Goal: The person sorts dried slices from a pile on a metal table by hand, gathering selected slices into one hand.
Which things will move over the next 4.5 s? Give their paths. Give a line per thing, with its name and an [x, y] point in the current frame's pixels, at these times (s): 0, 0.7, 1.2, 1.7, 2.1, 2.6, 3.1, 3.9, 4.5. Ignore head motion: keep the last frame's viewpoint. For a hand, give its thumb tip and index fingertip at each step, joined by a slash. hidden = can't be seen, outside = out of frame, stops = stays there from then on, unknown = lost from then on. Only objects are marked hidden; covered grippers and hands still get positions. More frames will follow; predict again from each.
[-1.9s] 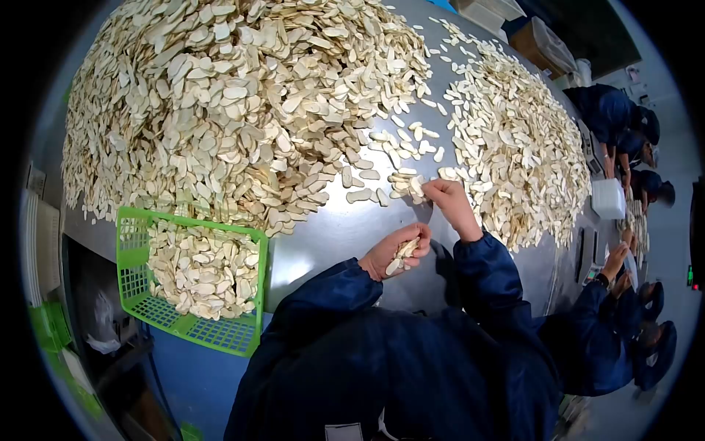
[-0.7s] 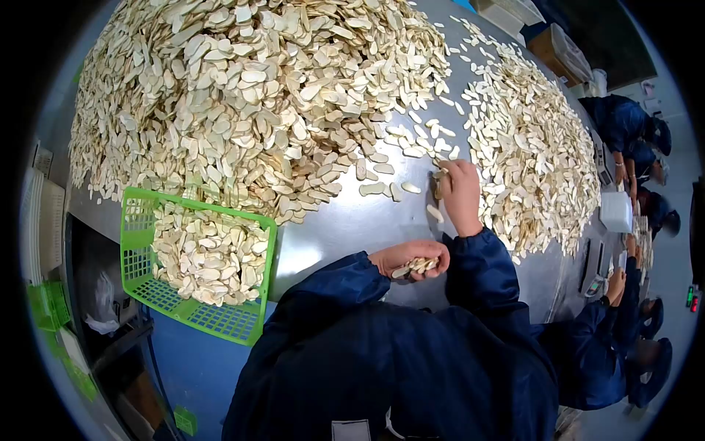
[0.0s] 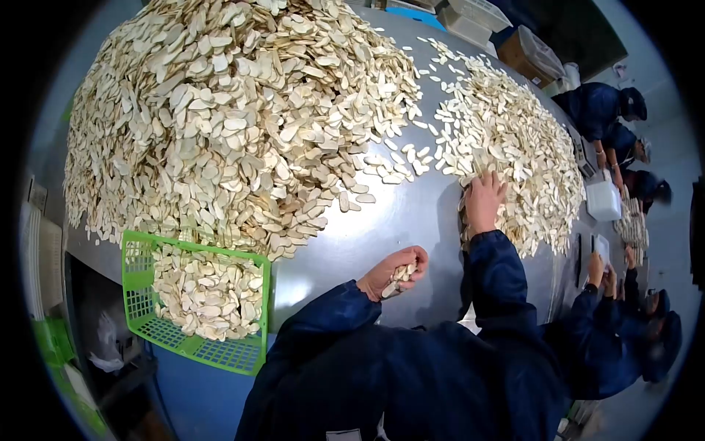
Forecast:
bunch of pale dried slices: [400, 278] [396, 265] [394, 262] [401, 268] stops
left hand: [415, 256]/[423, 262] [402, 239]/[409, 245] [397, 235]/[403, 242] [409, 245]/[416, 245] stops
right hand: [471, 188]/[473, 182] [440, 120]/[441, 113] [366, 146]/[354, 127] [429, 176]/[419, 167] [423, 214]/[412, 203] [441, 192]/[438, 196] [427, 192]/[428, 182] [418, 232]/[416, 219] [423, 192]/[425, 188]

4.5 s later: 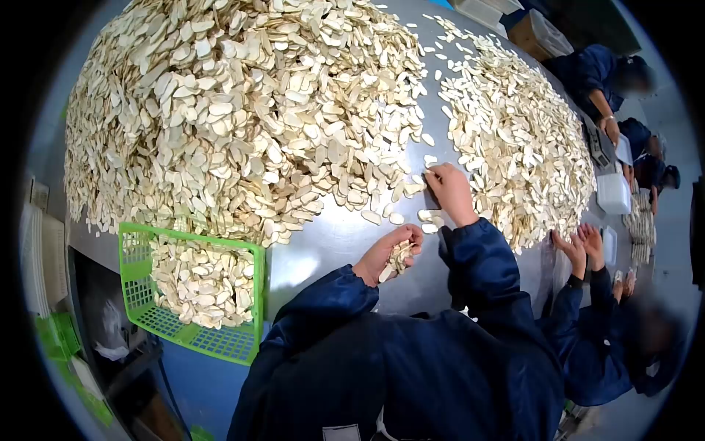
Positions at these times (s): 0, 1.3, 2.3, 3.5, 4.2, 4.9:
right hand: [426, 175]/[428, 171] [388, 136]/[388, 117] [420, 144]/[426, 139] [414, 133]/[419, 134] [397, 175]/[392, 159] [412, 207]/[411, 201]

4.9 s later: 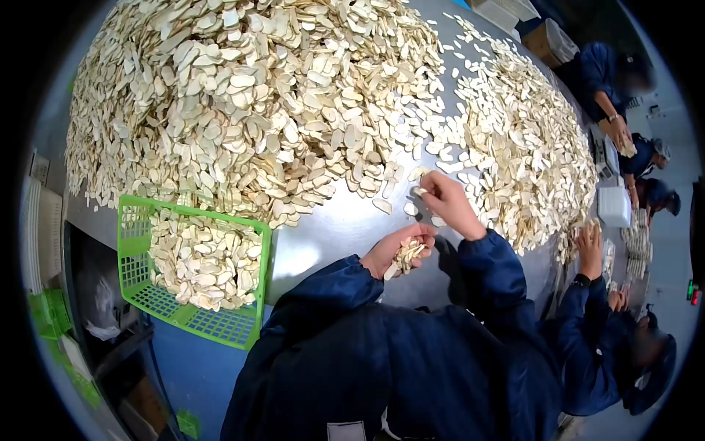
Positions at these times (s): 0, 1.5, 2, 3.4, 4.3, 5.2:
bunch of pale dried slices: [405, 256] [406, 256] [403, 253] [395, 265] [361, 245] [192, 321]
left hand: [419, 224]/[432, 235] [423, 229]/[424, 242] [417, 224]/[422, 235] [414, 240]/[413, 255] [352, 214]/[356, 220] [161, 317]/[156, 294]
right hand: [424, 198]/[424, 192] [467, 133]/[471, 122] [421, 123]/[421, 123] [400, 178]/[407, 173] [394, 275]/[389, 266] [434, 207]/[432, 203]

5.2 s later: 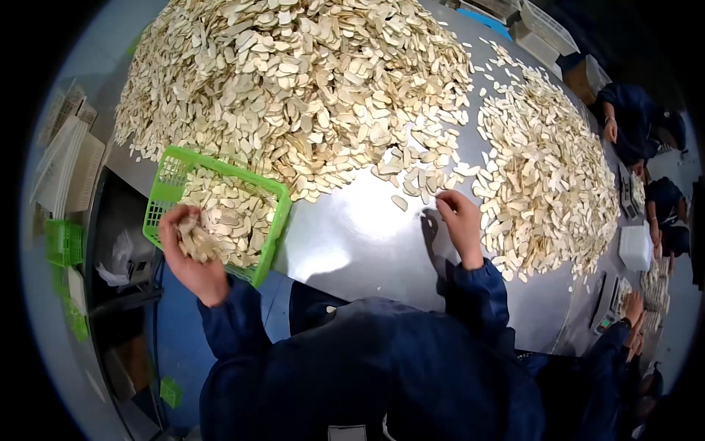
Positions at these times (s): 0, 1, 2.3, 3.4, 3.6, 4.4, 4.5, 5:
small bunch of pale dried slices: hidden hidden [378, 214] [393, 239] [393, 237] [393, 232] [393, 232] [387, 219]
left hand: [174, 228]/[177, 209] [397, 194]/[397, 204] [386, 190]/[391, 197] [408, 220]/[413, 226] [410, 221]/[414, 225] [408, 217]/[414, 222] [407, 217]/[414, 221] [392, 199]/[405, 196]
right hand: [440, 201]/[440, 199] [414, 152]/[417, 150] [399, 170]/[397, 164] [465, 207]/[465, 200] [466, 197]/[468, 192] [432, 180]/[438, 171] [445, 186]/[445, 179] [480, 187]/[481, 183]

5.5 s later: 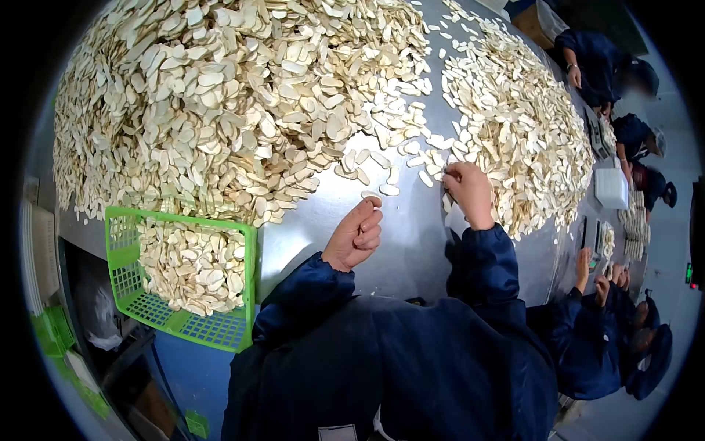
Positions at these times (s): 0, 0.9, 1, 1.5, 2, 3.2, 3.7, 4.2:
left hand: [368, 202]/[376, 206] [367, 194]/[383, 190] [363, 198]/[379, 193] [363, 199]/[380, 189] [365, 200]/[378, 197] [366, 199]/[375, 202] [367, 196]/[383, 186] [368, 201]/[376, 198]
right hand: [449, 176]/[453, 171] [412, 186]/[416, 183] [410, 179]/[416, 173] [475, 134]/[479, 128] [390, 141]/[396, 140] [443, 145]/[443, 144] [419, 176]/[420, 168] [444, 256]/[446, 247]

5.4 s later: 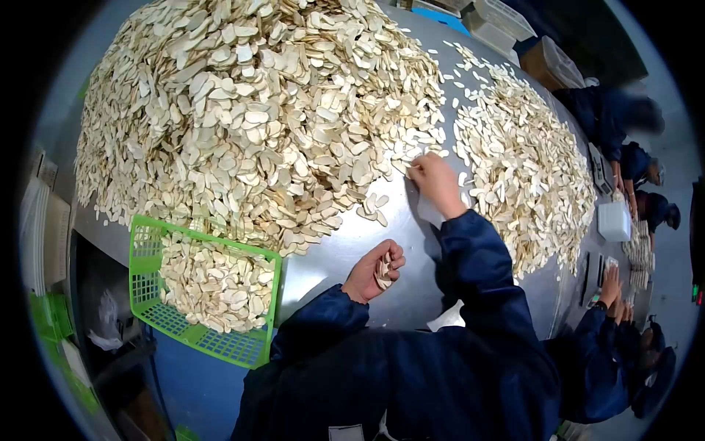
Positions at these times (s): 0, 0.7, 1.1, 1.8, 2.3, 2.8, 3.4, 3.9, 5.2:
left hand: [388, 243]/[389, 255] [376, 238]/[383, 236] [379, 238]/[383, 243] [381, 239]/[386, 246] [382, 238]/[388, 243] [383, 237]/[397, 230] [380, 237]/[387, 241] [379, 238]/[387, 239] unknown
right hand: [414, 170]/[416, 167] [438, 167]/[434, 158] [471, 170]/[469, 172] [417, 140]/[420, 137] [428, 170]/[427, 167] [435, 214]/[432, 205] [444, 174]/[444, 180] [456, 192]/[453, 185] [413, 203]/[412, 198]

